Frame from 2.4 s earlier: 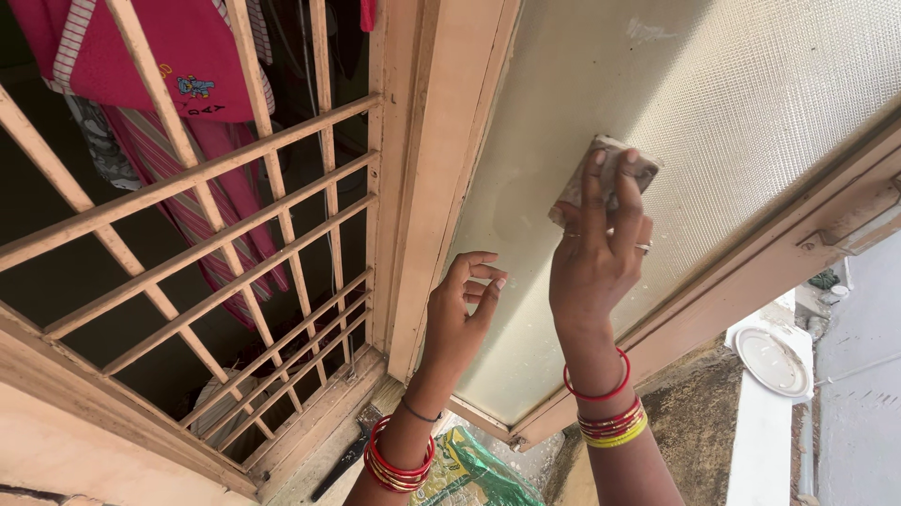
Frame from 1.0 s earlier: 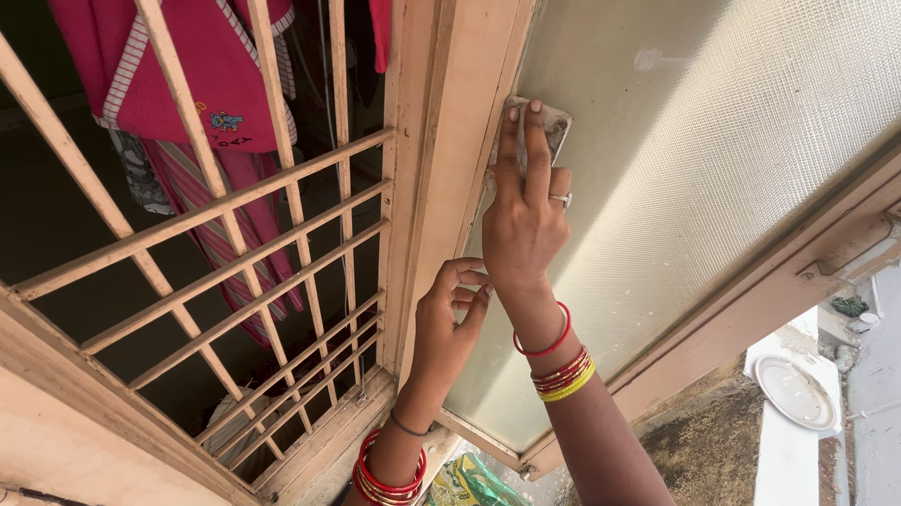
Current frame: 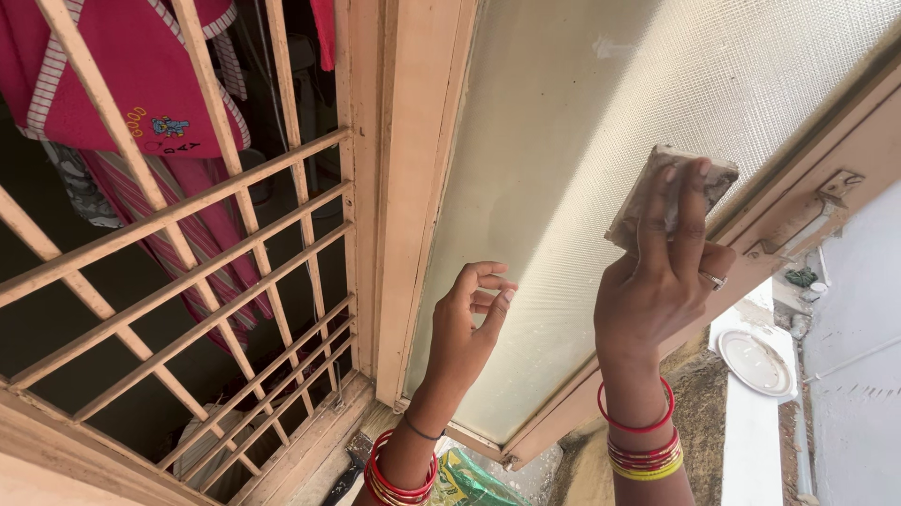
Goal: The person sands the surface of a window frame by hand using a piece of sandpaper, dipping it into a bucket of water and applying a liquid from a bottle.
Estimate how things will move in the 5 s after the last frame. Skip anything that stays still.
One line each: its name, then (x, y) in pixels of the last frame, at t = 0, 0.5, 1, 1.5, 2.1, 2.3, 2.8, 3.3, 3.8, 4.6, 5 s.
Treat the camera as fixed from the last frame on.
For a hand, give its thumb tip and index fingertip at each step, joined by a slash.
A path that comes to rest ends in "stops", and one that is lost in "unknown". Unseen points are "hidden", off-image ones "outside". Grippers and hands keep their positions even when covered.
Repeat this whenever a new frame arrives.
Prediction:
folded grey piece of sandpaper: (670, 201) (737, 162) (745, 128) (660, 82) (587, 38) (563, 24) outside outside outside outside outside
left hand: (509, 292)/(504, 270) (533, 282)/(527, 260) (543, 267)/(539, 243) (522, 260)/(518, 234) (506, 251)/(500, 222) (504, 248)/(498, 219) (494, 239)/(490, 205) (502, 218)/(497, 183) (507, 226)/(504, 194) (521, 223)/(514, 188) (559, 205)/(553, 170)
right hand: (674, 244)/(660, 178) (733, 211)/(734, 126) (721, 175)/(743, 93) (639, 107)/(650, 40) (550, 78)/outside (526, 68)/outside (529, 31)/outside outside (549, 7)/outside (618, 1)/outside outside

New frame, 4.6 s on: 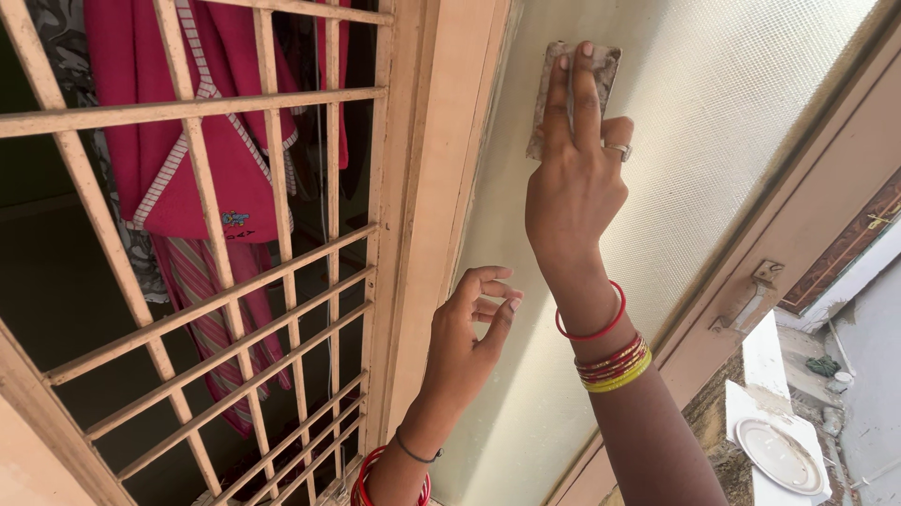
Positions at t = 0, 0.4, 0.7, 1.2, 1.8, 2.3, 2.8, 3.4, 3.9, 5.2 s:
folded grey piece of sandpaper: (574, 101) (690, 95) (815, 83) (868, 49) outside outside outside outside outside outside
left hand: (513, 302)/(507, 274) (544, 287)/(538, 260) (566, 276)/(559, 250) (583, 261)/(579, 234) (559, 246)/(555, 215) (482, 190)/(481, 164) (471, 122)/(475, 71) (486, 118)/(491, 45) (484, 110)/(481, 51) (498, 103)/(440, 64)
right hand: (578, 141)/(566, 62) (688, 130)/(688, 49) (824, 134)/(832, 24) (869, 93)/outside (824, 20)/outside outside outside outside outside outside

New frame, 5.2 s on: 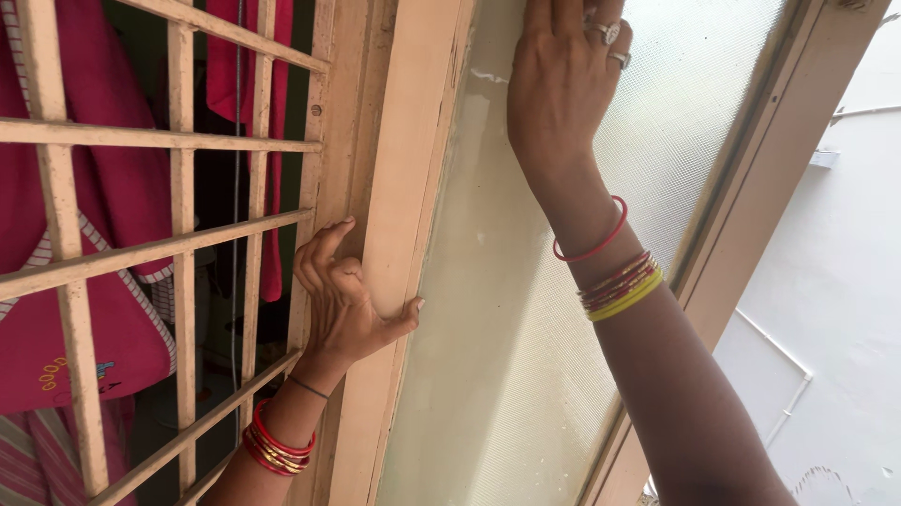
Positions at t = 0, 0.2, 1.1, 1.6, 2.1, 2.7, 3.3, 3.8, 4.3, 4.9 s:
folded grey piece of sandpaper: (602, 30) (620, 19) (725, 44) (729, 96) (692, 58) hidden hidden hidden hidden hidden
left hand: (418, 291)/(362, 267) (422, 294)/(361, 268) (430, 305)/(364, 278) (437, 314)/(371, 284) (431, 313)/(364, 285) (421, 310)/(360, 283) (411, 302)/(353, 277) (402, 303)/(344, 280) (402, 312)/(352, 294) (406, 325)/(357, 292)
right hand: (551, 39)/(544, 13) (592, 53)/outside (751, 92)/(721, 10) (751, 132)/(700, 93) (718, 48)/(713, 47) (647, 67)/(620, 27) (525, 32)/(513, 25) (527, 33)/(511, 30) (524, 68)/(510, 79) (495, 117)/(475, 101)

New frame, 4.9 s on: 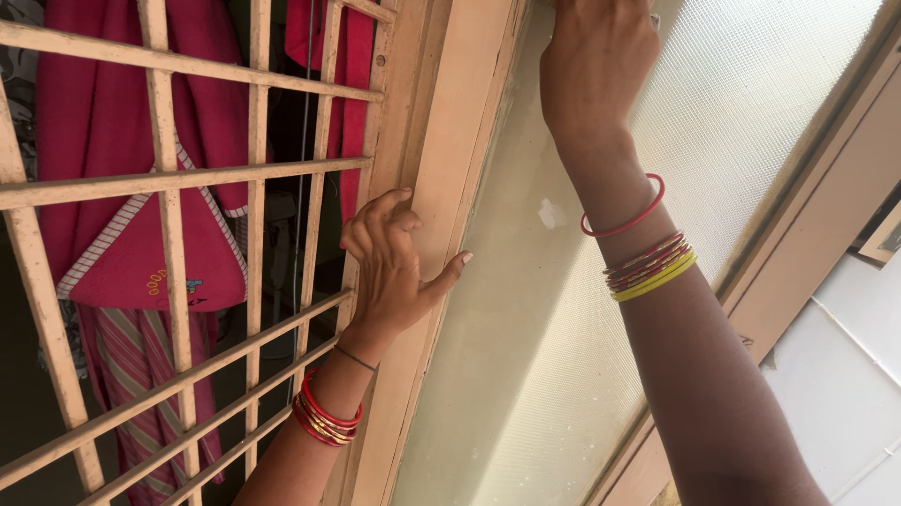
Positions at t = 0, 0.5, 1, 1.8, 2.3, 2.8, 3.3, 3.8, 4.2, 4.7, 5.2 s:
folded grey piece of sandpaper: hidden hidden (534, 93) (530, 145) (525, 175) (515, 207) (509, 225) (502, 245) (497, 267) (500, 269) (485, 314)
left hand: (465, 255)/(419, 216) (451, 259)/(423, 227) (442, 279)/(411, 247) (435, 301)/(393, 256) (427, 318)/(390, 272) (423, 339)/(388, 292) (428, 343)/(397, 292) (426, 347)/(399, 295) (421, 366)/(392, 317) (419, 376)/(384, 330) (411, 390)/(378, 345)
right hand: (593, 22)/(571, 0) (556, 70)/(538, 60) (554, 113)/(536, 88) (522, 165)/(512, 138) (511, 197)/(499, 159) (501, 230)/(489, 194) (494, 245)/(484, 213) (484, 264)/(476, 232) (484, 288)/(470, 256) (482, 287)/(472, 258) (473, 333)/(462, 305)

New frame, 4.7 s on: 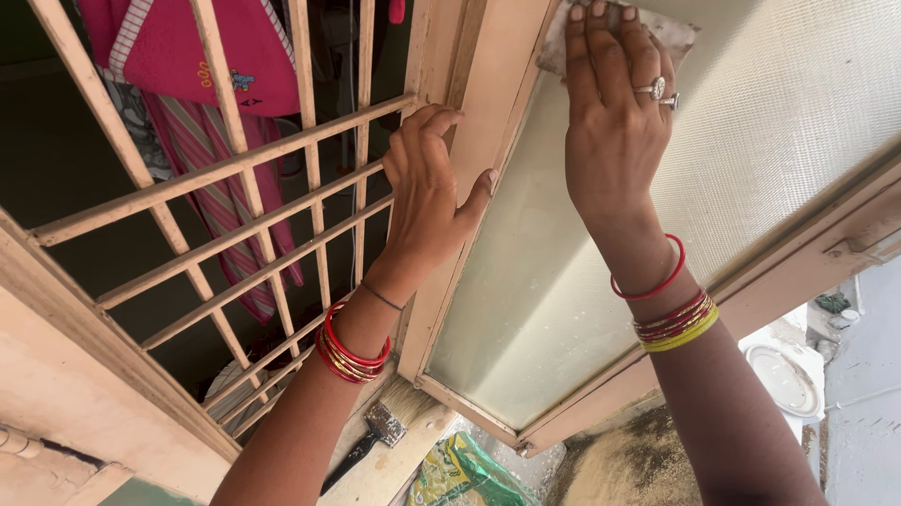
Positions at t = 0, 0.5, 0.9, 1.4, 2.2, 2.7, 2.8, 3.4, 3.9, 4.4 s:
folded grey piece of sandpaper: (617, 41) (579, 108) (558, 146) (525, 195) (512, 245) (503, 270) (500, 277) (486, 312) (479, 336) (471, 356)
left hand: (488, 174)/(456, 110) (478, 188)/(448, 130) (478, 208)/(450, 153) (476, 224)/(453, 176) (470, 243)/(449, 198) (466, 264)/(446, 220) (466, 265)/(446, 224) (460, 287)/(463, 270) (457, 305)/(462, 297) (446, 322)/(449, 313)
right hand: (584, 69)/(583, 19) (559, 132)/(553, 93) (539, 169)/(539, 128) (529, 210)/(519, 177) (500, 256)/(490, 237) (494, 280)/(484, 264) (492, 287)/(481, 274) (479, 326)/(470, 308) (473, 349)/(464, 335) (466, 370)/(457, 355)

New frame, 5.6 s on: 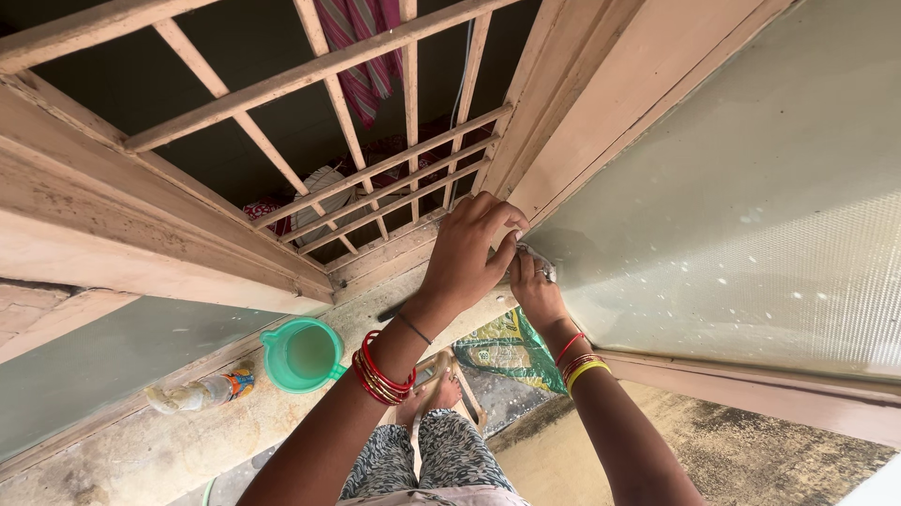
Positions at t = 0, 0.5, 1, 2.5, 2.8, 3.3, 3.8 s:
folded grey piece of sandpaper: (535, 263) (530, 267) (536, 262) outside hidden hidden hidden
left hand: (511, 234)/(519, 224) (508, 243)/(515, 231) (513, 212)/(522, 203) outside outside unknown
right hand: (528, 271)/(523, 253) (524, 286)/(518, 266) (516, 290)/(509, 271) outside outside unknown

